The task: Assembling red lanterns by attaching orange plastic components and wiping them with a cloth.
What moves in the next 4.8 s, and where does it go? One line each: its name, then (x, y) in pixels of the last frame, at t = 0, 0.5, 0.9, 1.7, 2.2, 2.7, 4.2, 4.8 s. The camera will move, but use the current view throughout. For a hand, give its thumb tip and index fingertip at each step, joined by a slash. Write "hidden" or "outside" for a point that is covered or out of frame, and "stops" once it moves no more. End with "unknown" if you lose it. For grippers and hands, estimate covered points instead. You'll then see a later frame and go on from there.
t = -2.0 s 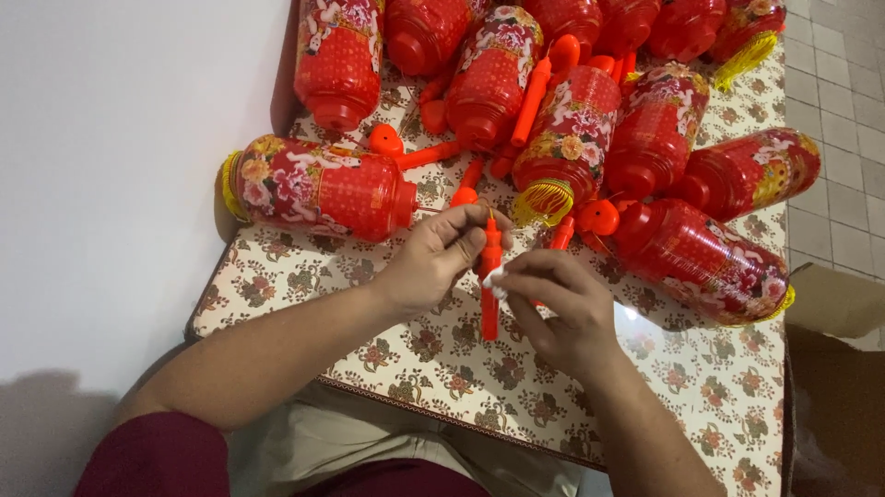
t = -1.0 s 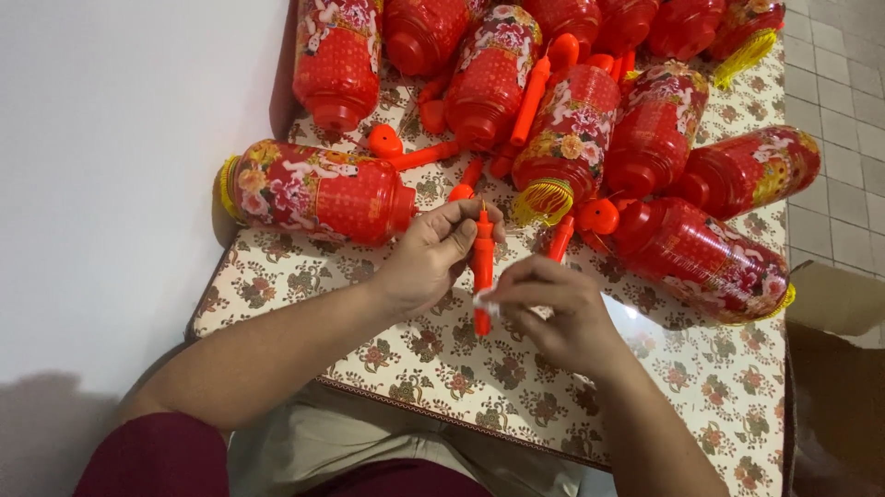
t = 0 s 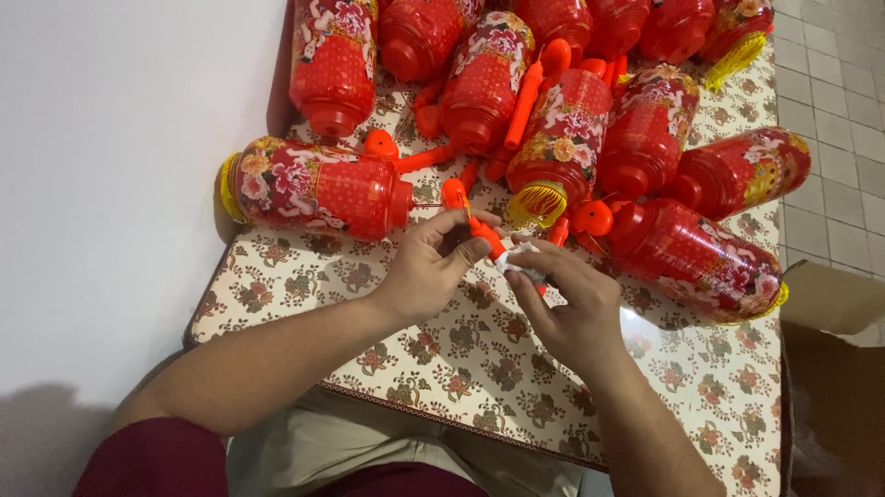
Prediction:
red floral lantern with yellow tassel: (317, 188) (317, 188) (317, 188) (317, 188) (317, 188) (317, 188) (330, 224) (466, 320)
orange handle tube: (516, 268) (509, 262) (507, 265) (501, 280) (507, 279) (518, 298) (549, 267) (592, 260)
orange pointed handle cap: (477, 228) (487, 243) (489, 251) (478, 227) (481, 228) (490, 245) (530, 230) (599, 222)
orange rounded plastic piece: (454, 195) (453, 204) (446, 204) (446, 186) (452, 191) (460, 203) (471, 222) (544, 205)
small white cloth: (517, 260) (508, 266) (513, 269) (501, 284) (507, 286) (505, 273) hidden hidden
left hand: (494, 239)/(500, 218) (509, 264)/(513, 239) (506, 268)/(514, 247) (487, 243)/(506, 238) (488, 239)/(506, 233) (500, 260)/(516, 251) (371, 281)/(370, 168) (464, 347)/(441, 264)
right hand: (514, 273)/(510, 259) (516, 265)/(514, 259) (513, 271)/(522, 260) (503, 284)/(509, 283) (506, 288)/(511, 293) (506, 279)/(508, 278) (542, 268)/(522, 269) (589, 271)/(560, 262)

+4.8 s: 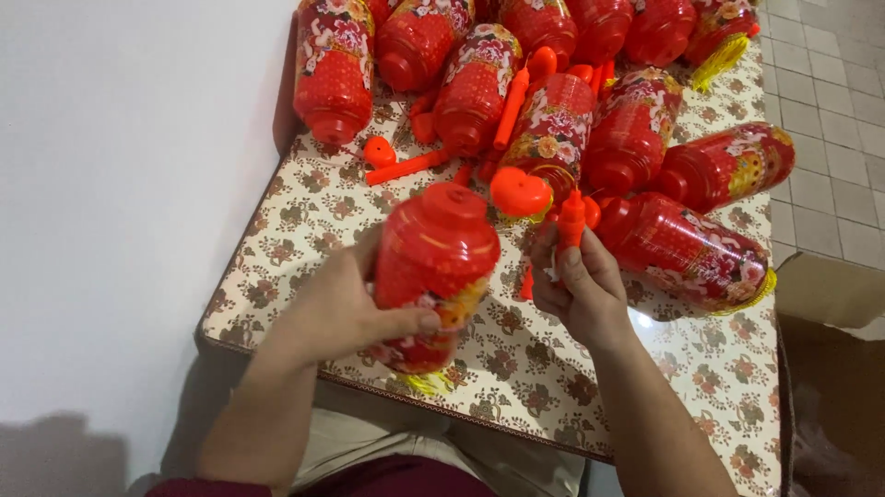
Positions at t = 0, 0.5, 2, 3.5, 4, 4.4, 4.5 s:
red floral lantern with yellow tassel: (433, 280) (447, 291) (429, 286) (330, 257) (325, 239) stops
orange handle tube: (568, 243) (574, 249) (571, 268) (519, 286) (546, 305) (529, 288) (528, 285)
orange pointed handle cap: (573, 207) (579, 213) (575, 237) (492, 258) (515, 287) (505, 279) (505, 280)
orange rounded plastic piece: (520, 192) (528, 199) (521, 216) (457, 244) hidden hidden hidden
left hand: (444, 321)/(429, 252) (451, 333)/(445, 247) (440, 346)/(420, 237) (370, 300)/(349, 205) (521, 300)/(524, 264) (511, 302)/(513, 262) (512, 305)/(511, 267)
right hand: (565, 253)/(539, 247) (577, 255)/(547, 263) (579, 274)/(549, 297) (512, 287)/(498, 306) (524, 279)/(514, 307) (507, 282)/(526, 318) (505, 292)/(528, 319)

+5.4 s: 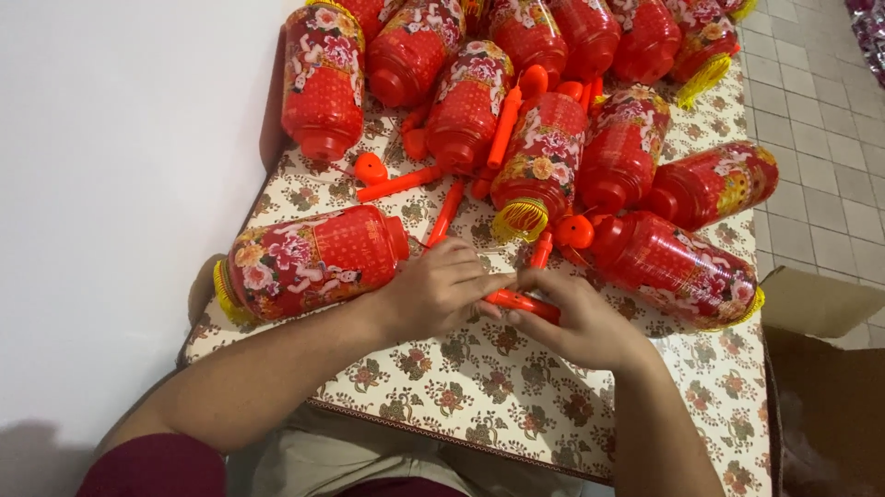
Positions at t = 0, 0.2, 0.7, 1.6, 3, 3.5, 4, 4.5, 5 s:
orange handle tube: (531, 306) (516, 310) (519, 303) (526, 308) (537, 291) (522, 306) (551, 290) (599, 267) (537, 281)
small white cloth: hidden hidden hidden hidden hidden hidden (556, 274) (603, 248) hidden
blue and silver battery: hidden hidden hidden hidden hidden hidden (488, 293) (497, 278) (497, 266)
black and copper battery: hidden hidden hidden hidden hidden hidden (471, 301) (463, 283) (464, 272)
left hand: (501, 318)/(511, 282) (501, 323)/(511, 290) (502, 320)/(512, 286) (501, 315)/(514, 288) (487, 313)/(495, 294) (465, 254)/(509, 287) (485, 268)/(508, 299) (489, 295)/(494, 280) (493, 270)/(502, 250)
right hand: (508, 322)/(506, 307) (517, 300)/(512, 326) (506, 309)/(505, 317) (502, 321)/(506, 317) (520, 301)/(518, 294) (512, 313)/(504, 287) (531, 297)/(556, 261) (579, 261)/(607, 245) (500, 290)/(503, 258)

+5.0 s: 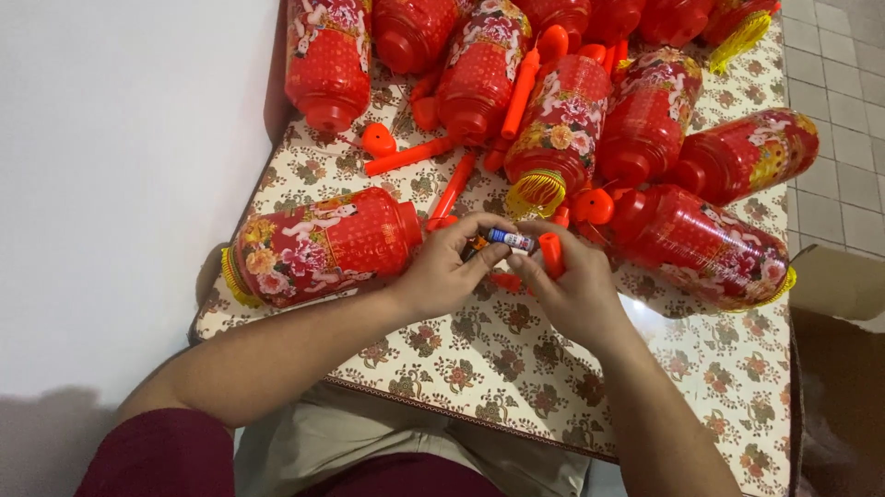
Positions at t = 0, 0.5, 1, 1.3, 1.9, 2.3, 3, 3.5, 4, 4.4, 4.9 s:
orange handle tube: (552, 255) (561, 241) (559, 239) (561, 238) (575, 233) (579, 254) (572, 257) (565, 265) (559, 268) (557, 272) (548, 279)
orange pointed handle cap: (506, 280) (506, 280) (506, 280) (506, 280) (506, 280) (505, 269) (502, 248) (505, 254) (502, 252) (507, 258) (508, 265)
blue and silver battery: (510, 239) (536, 237) (537, 228) (539, 227) (534, 231) stops
black and copper battery: (476, 246) (494, 229) (497, 230) (498, 230) stops
left hand: (506, 244)/(515, 222) (505, 247)/(524, 221) (518, 236)/(518, 218) (507, 237)/(517, 214) (525, 250)/(527, 231) (489, 292)/(499, 280) (504, 269)/(511, 231) (508, 272)/(512, 239) (507, 269)/(511, 240) (507, 276)/(512, 245) (508, 283)/(509, 255)
right hand: (513, 264)/(516, 232) (526, 249)/(533, 237) (530, 241)/(534, 230) (530, 244)/(539, 228) (539, 233)/(539, 226) (602, 219)/(561, 230) (562, 265)/(566, 245) (570, 256)/(556, 250) (549, 274)/(550, 263) (550, 269)/(545, 264) (554, 265)/(554, 280)

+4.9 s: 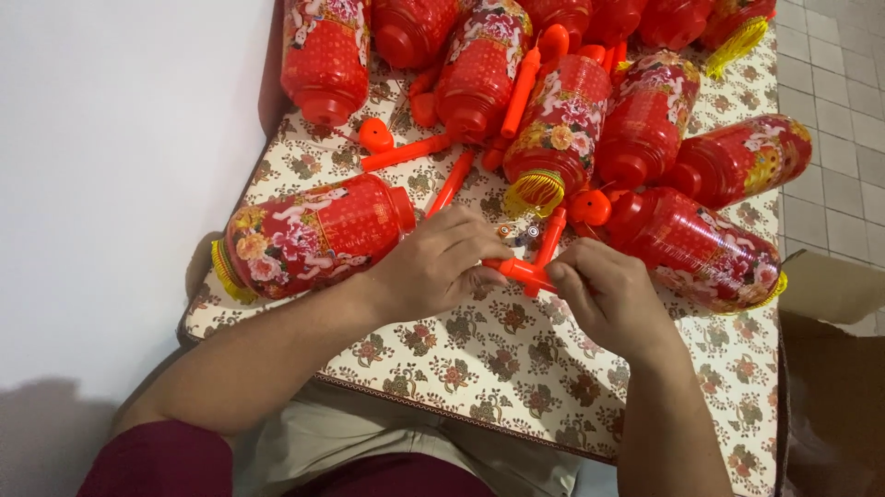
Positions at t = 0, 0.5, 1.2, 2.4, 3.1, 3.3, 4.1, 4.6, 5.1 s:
red floral lantern with yellow tassel: (317, 235) (317, 235) (317, 235) (310, 228) (313, 259) (314, 279) (347, 222) (347, 214) (347, 214)
orange handle tube: (548, 282) (546, 287) (537, 300) (558, 271) (558, 292) (570, 300) (565, 317) (573, 316) (573, 316)
orange pointed handle cap: (507, 266) (502, 275) (509, 287) (528, 251) (525, 284) (536, 297) (530, 313) (520, 310) (520, 310)
orange rounded plastic piece: hidden hidden hidden (458, 237) (461, 264) (463, 270) (479, 259) (473, 272) (473, 271)
small white cloth: hidden hidden hidden hidden hidden hidden hidden (603, 340) (620, 314)
left hand: (508, 285)/(509, 256) (510, 292)/(501, 272) (507, 301)/(502, 280) (457, 290)/(465, 190) (477, 350)/(461, 311) (472, 340)/(477, 330) (476, 244)/(514, 233) (467, 241)/(509, 246) (461, 239)/(505, 249)
right hand: (553, 267)/(552, 282) (524, 304)/(535, 286) (516, 301)/(537, 332) (551, 269)/(533, 292) (544, 294)/(536, 309) (552, 304)/(535, 313) (561, 341)/(561, 321) (590, 309)/(588, 287) (629, 336)/(617, 318)

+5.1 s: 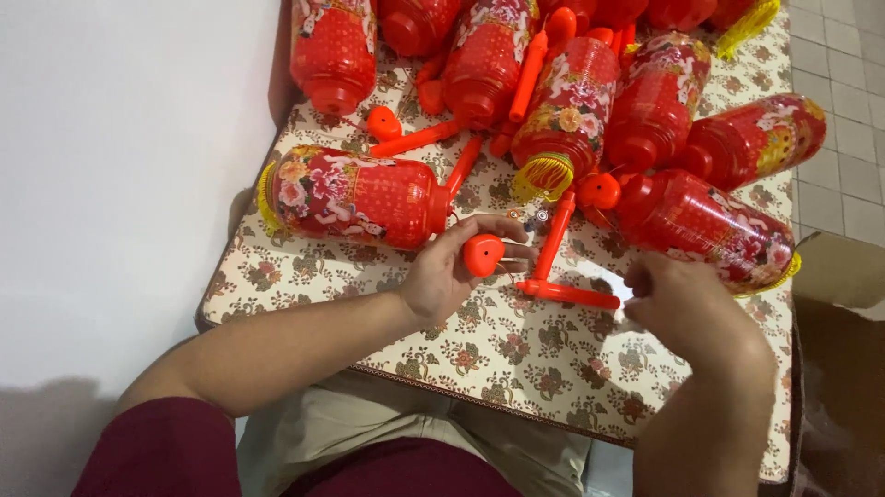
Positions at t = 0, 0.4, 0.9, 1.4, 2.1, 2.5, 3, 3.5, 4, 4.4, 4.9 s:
small white cloth: (629, 293) (516, 246) (494, 252) (471, 262) (499, 252) (474, 235) (468, 254) (486, 261) (482, 262) (482, 255) (479, 265)
left hand: (471, 219)/(515, 229) (468, 222)/(521, 217) (464, 219)/(524, 215) (455, 214)/(523, 209) (463, 215)/(530, 219) (469, 208)/(534, 214) (458, 214)/(523, 214) (459, 217)/(523, 215) (459, 221)/(518, 213) (451, 220)/(520, 223) (446, 219)/(524, 221)
right hand: (638, 314)/(626, 298) (523, 254)/(516, 234) (500, 250)/(493, 240) (475, 270)/(469, 271) (510, 264)/(490, 261) (478, 268)/(464, 240) (492, 267)/(468, 253) (496, 274)/(471, 267) (490, 264)/(482, 261) (486, 258)/(483, 254) (491, 269)/(484, 268)

